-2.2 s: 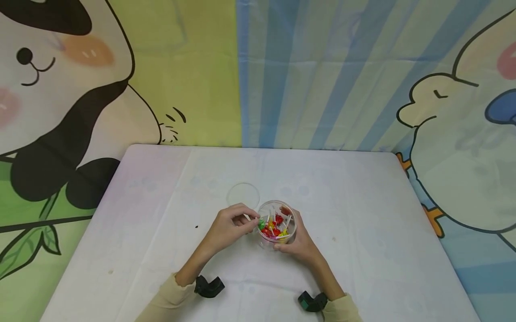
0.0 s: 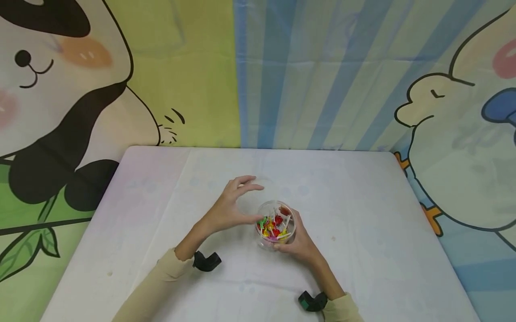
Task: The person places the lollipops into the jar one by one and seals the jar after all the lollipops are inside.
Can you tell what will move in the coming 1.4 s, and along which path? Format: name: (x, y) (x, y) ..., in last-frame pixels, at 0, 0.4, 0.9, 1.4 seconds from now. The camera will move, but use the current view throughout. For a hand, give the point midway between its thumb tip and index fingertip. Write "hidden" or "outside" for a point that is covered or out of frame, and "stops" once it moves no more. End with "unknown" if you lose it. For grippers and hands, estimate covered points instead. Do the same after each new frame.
clear round jar lid: (251, 198) (278, 220) stops
left hand: (260, 203) (281, 231) stops

